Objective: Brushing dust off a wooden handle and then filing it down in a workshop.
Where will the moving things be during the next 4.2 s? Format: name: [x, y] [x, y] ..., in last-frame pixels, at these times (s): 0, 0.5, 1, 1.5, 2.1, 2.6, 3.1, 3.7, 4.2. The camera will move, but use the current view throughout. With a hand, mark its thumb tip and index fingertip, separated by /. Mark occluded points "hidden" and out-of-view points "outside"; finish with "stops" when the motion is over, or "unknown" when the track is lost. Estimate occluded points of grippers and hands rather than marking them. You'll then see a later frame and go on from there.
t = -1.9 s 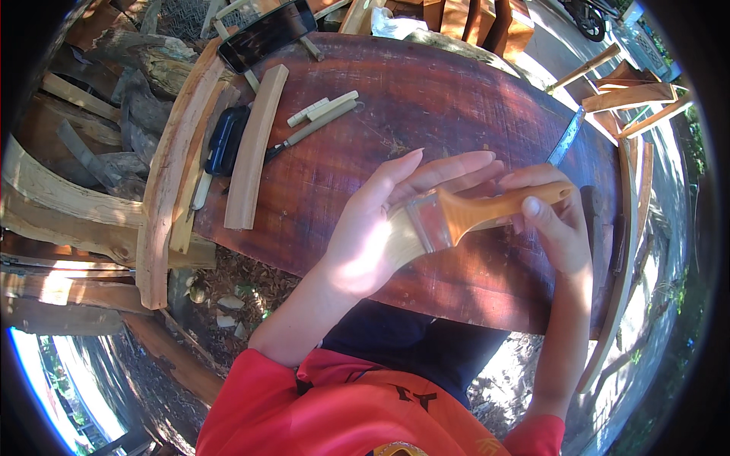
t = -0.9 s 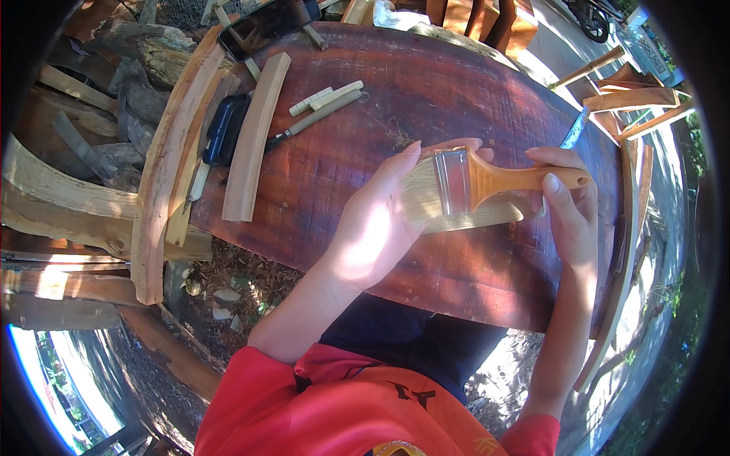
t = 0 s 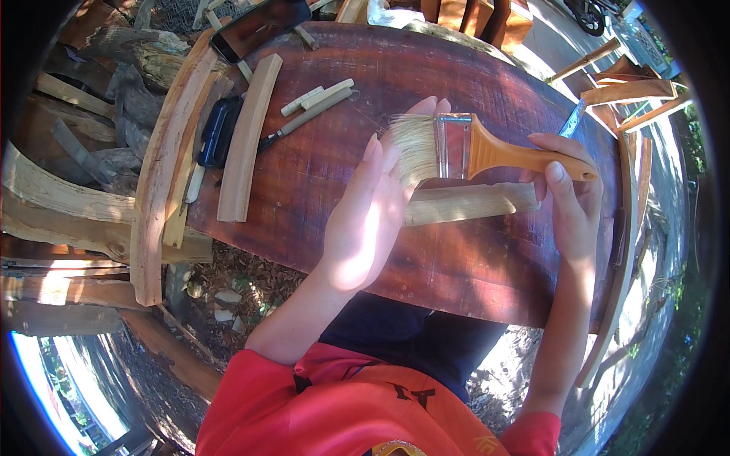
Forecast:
paintbrush with orange wooden handle: [488, 152] [500, 140] [497, 139] [492, 140] [487, 140] [476, 147] [475, 147] [474, 148] [486, 136]
left hand: [377, 129]/[434, 104] [362, 135]/[416, 99] unknown
right hand: [547, 165]/[533, 140] [558, 156]/[542, 134] [554, 155]/[541, 133] [548, 160]/[535, 137] [537, 167]/[530, 140] [519, 182]/[522, 153] [515, 185]/[521, 154] [515, 185]/[521, 156] [521, 172]/[526, 146]

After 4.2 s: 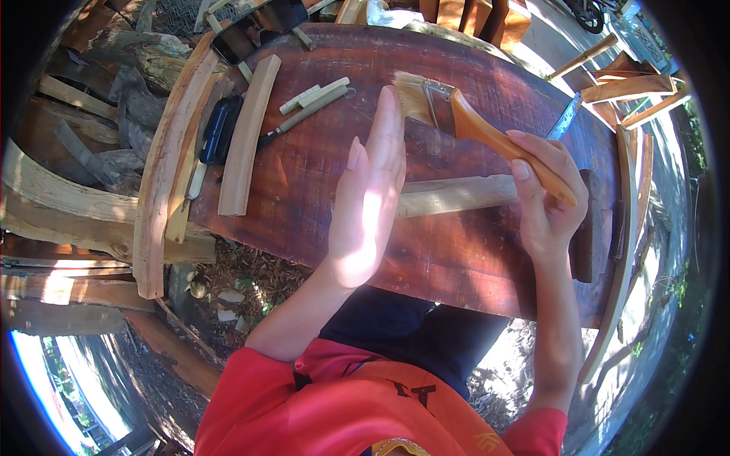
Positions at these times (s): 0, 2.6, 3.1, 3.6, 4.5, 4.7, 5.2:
pale rounded wooden handle: [443, 196] [443, 196] [443, 196] [443, 196] [443, 196] [446, 197] [455, 170]
left hand: [342, 141]/[390, 93] [247, 337]/[235, 298] [262, 343]/[241, 295] [110, 339]/[145, 283] [385, 241]/[361, 180] [394, 233]/[379, 174] [397, 241]/[382, 202]
right hand: [513, 161]/[517, 135] [236, 331]/[221, 308] [255, 310]/[241, 291] [284, 363]/[262, 332] [505, 220]/[537, 188] [499, 230]/[532, 193] [486, 291]/[569, 241]

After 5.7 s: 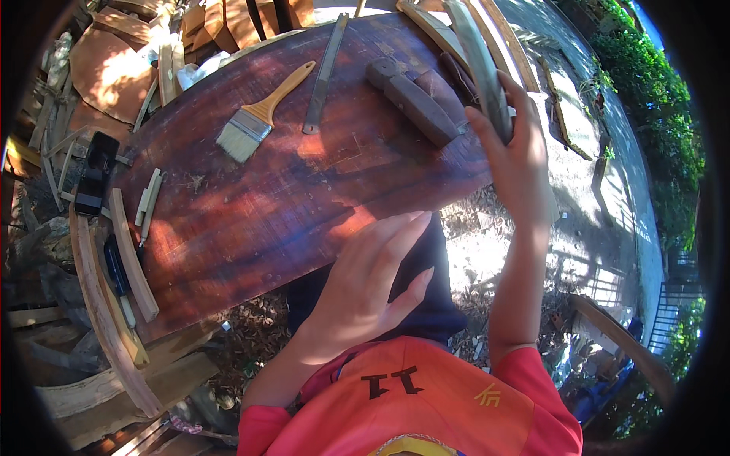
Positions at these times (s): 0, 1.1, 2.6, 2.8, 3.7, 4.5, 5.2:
paintbrush with orange wooden handle: [266, 108] [266, 108] [266, 108] [266, 108] [266, 108] [265, 108] [275, 30]
pale rounded wooden handle: [484, 66] [474, 74] [497, 77] stops
tan curved wooden handle: [129, 256] [129, 256] [138, 137] [310, 69] [317, 208] [311, 211] [310, 212]
left hand: [426, 276]/[427, 220] [401, 254]/[398, 227] [289, 262]/[185, 206] [335, 263]/[214, 193] [296, 230]/[283, 204] [326, 220]/[295, 200] [325, 222]/[298, 199]
right hand: [475, 113]/[503, 80] [500, 90]/[517, 58] [267, 213]/[254, 114] [274, 188]/[271, 117] [369, 185]/[367, 156] [294, 104]/[286, 81] [296, 29]/[306, 17]

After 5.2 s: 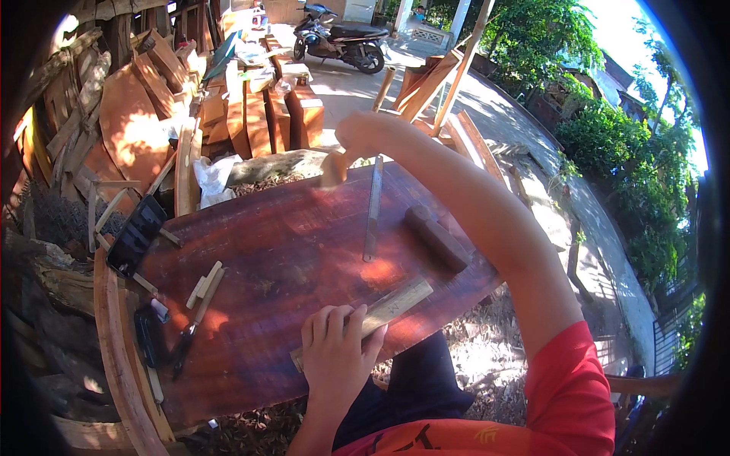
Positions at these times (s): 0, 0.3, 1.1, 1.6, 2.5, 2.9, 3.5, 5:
paintbrush with orange wooden handle: [335, 165] [313, 158] [353, 181] [346, 170] [357, 176] [391, 178] [445, 223] [442, 224]
tan curved wooden handle: [371, 320] [371, 319] [368, 319] [365, 319] [369, 316] [346, 255] [295, 205] [287, 213]
long flat metal file: [373, 209] [373, 209] [373, 209] [373, 209] [373, 209] [373, 209] [373, 209] [366, 193]
left hand: [382, 328]/[364, 310] [383, 329]/[366, 310] [380, 328]/[363, 309] [382, 330]/[364, 310] [383, 328]/[363, 305] [341, 279]/[321, 258] [304, 205]/[291, 196] [301, 216]/[291, 200]
right hand: [352, 169]/[358, 159] [335, 142]/[338, 144] [355, 155]/[364, 156] [362, 142]/[360, 154] [376, 149]/[373, 162] [416, 170]/[415, 171] [459, 237]/[476, 232] [363, 156]/[371, 154]

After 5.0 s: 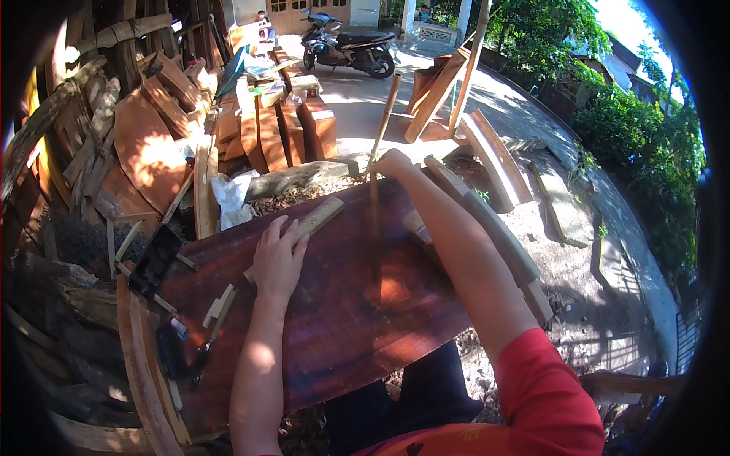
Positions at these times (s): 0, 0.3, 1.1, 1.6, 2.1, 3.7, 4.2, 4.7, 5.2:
tan curved wooden handle: [294, 235] [293, 236] [293, 235] [293, 235] [293, 235] [284, 220] stops
long flat metal file: [374, 207] [361, 147] [425, 111] [391, 173] [351, 199] [353, 192] [352, 202] [344, 197] [340, 193]
left hand: [308, 238]/[298, 222] [305, 236]/[294, 221] [304, 236]/[294, 221] [303, 236]/[294, 221] [304, 235]/[296, 221] [313, 193]/[307, 202] [338, 201]/[316, 199] stops
right hand: [369, 171]/[378, 167] [361, 74]/[369, 77] [421, 184]/[411, 182] [392, 216]/[387, 207] [370, 234]/[369, 237] [391, 235]/[392, 227] [389, 241]/[390, 229] [389, 249]/[381, 215] [387, 240]/[367, 209]

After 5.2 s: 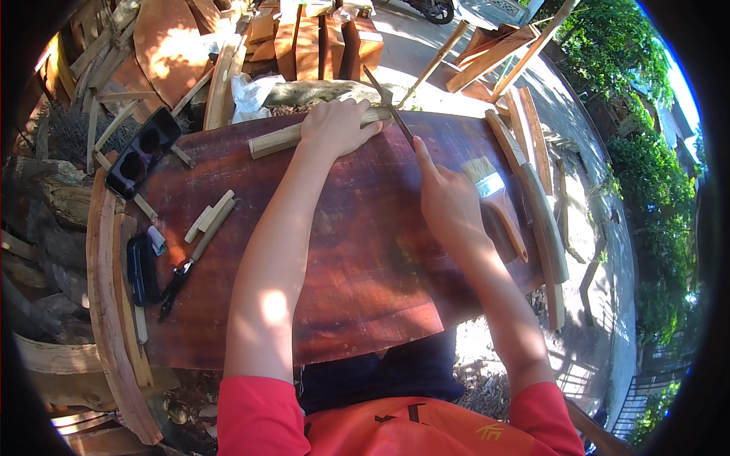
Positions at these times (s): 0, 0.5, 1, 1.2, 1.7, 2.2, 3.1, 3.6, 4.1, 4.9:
long flat metal file: [394, 112] [382, 92] [398, 124] [383, 94] [382, 92] [389, 98] [380, 91] [386, 104] stops
left hand: [380, 123]/[358, 112] [384, 123]/[357, 112] [387, 123]/[364, 110] [387, 124]/[362, 111] [377, 123]/[356, 106] [377, 126]/[356, 108] [222, 231]/[198, 182] unknown
right hand: [432, 183]/[422, 140] [409, 145]/[400, 108] [434, 199]/[427, 152] [416, 148]/[408, 111] [400, 147]/[402, 109] [398, 150]/[401, 113] [402, 117]/[398, 92] [384, 144]/[390, 114] [394, 144]/[396, 114] [394, 148]/[394, 115]

